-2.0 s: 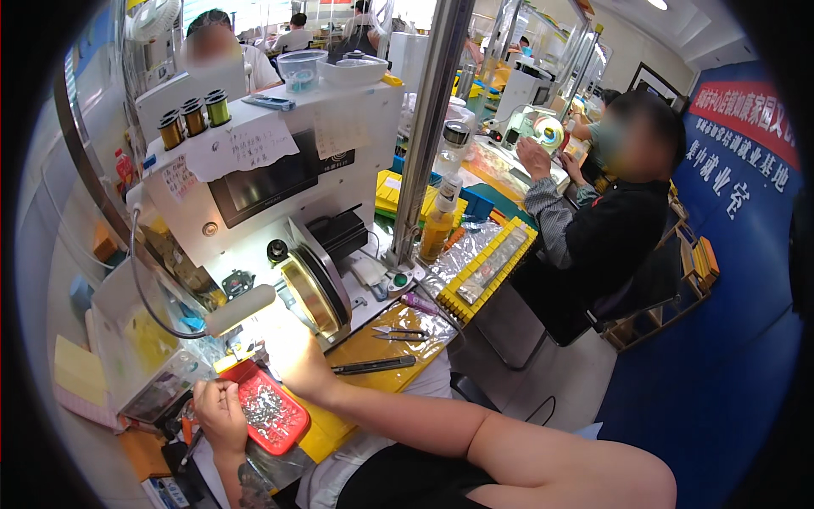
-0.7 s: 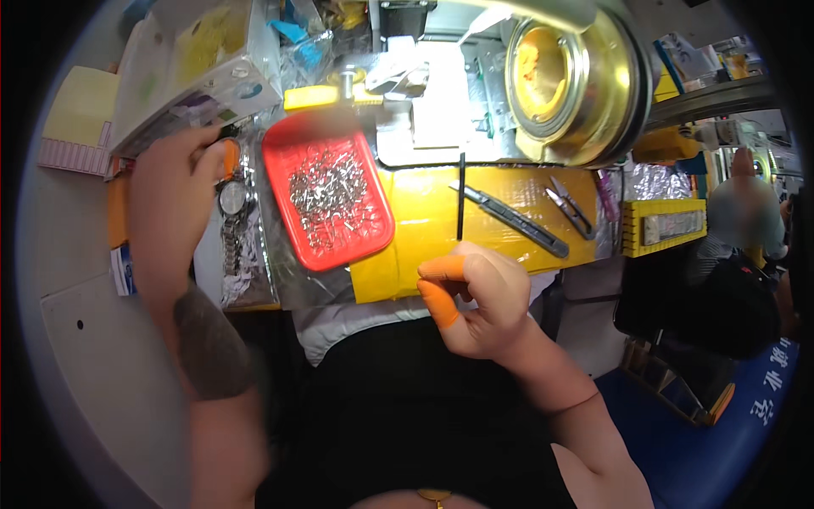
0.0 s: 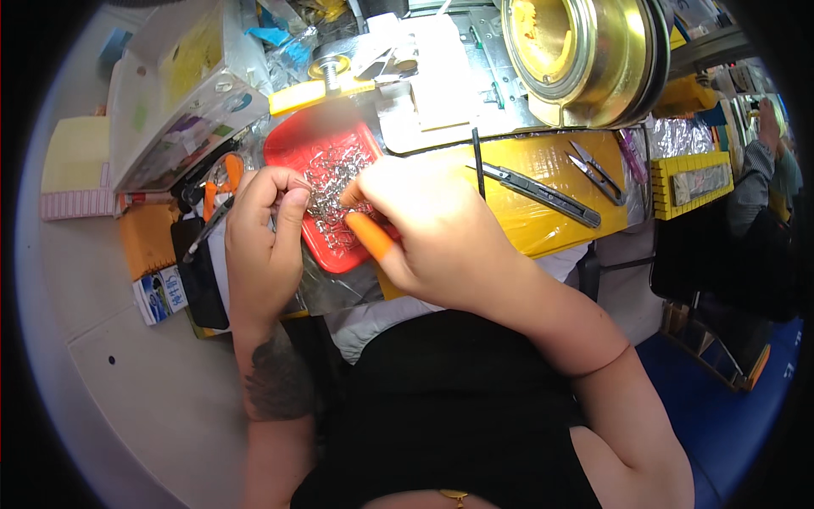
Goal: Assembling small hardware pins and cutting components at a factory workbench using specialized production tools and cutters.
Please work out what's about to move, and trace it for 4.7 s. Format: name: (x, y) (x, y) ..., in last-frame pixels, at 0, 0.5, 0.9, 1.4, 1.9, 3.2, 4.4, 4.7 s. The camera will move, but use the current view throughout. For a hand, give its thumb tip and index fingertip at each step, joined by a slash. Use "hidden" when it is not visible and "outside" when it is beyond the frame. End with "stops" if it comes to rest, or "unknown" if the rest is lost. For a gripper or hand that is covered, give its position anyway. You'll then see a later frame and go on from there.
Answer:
small metal pin: (346, 210) (317, 192) (306, 203) (346, 174) hidden hidden hidden hidden
left hand: (299, 192)/(300, 192) (292, 188)/(294, 193) (303, 199)/(292, 200) (340, 163)/(320, 172) (356, 31)/(366, 31) (374, 92)/(373, 20) (303, 104)/(291, 49) (515, 149)/(522, 98)
right hand: (366, 227)/(369, 209) (342, 208)/(344, 187) (329, 215)/(330, 191) (366, 190)/(370, 186) (423, 43)/(414, 40) (382, 81)/(386, 49) (448, 149)/(443, 155) (663, 112)/(652, 75)

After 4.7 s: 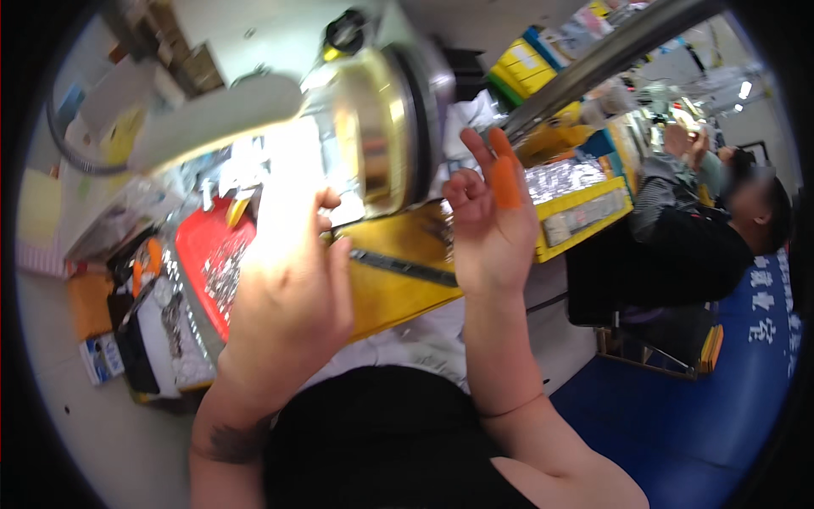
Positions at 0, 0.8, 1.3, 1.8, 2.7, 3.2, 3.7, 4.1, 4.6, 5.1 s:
thin black stick tool: (331, 252) (331, 252) (331, 252) (331, 252) (331, 252) (331, 252) (331, 252) (331, 252) (341, 279) (283, 244)
left hand: (344, 239)/(340, 198) (188, 203)/(188, 205) (217, 205)/(218, 210) (171, 207)/(171, 170) (270, 258)/(256, 255) (204, 151)/(198, 125) (259, 154)/(281, 138) (231, 159)/(236, 145) (260, 246)/(251, 237) (247, 234)/(246, 232)
right hand: (504, 165)/(497, 131) (490, 120)/(479, 118) (472, 117)/(468, 115) (372, 311)/(388, 293) (266, 194)/(261, 195) (265, 161)/(264, 159) (273, 142)/(267, 140) (329, 302)/(317, 286) (346, 278)/(327, 266) (319, 253)/(302, 234)

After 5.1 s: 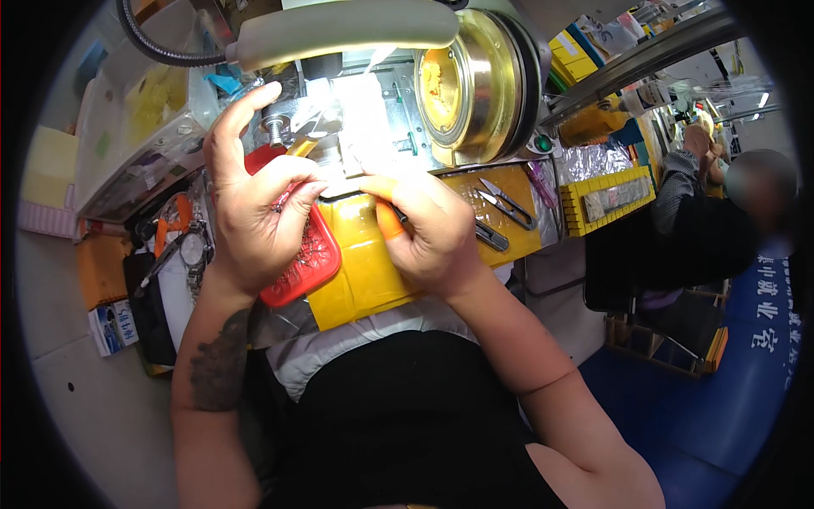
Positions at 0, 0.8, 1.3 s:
thin black stick tool: (346, 195) (387, 153) (368, 202)
right hand: (381, 207)/(370, 184) (405, 223)/(402, 193) (385, 257)/(370, 233)

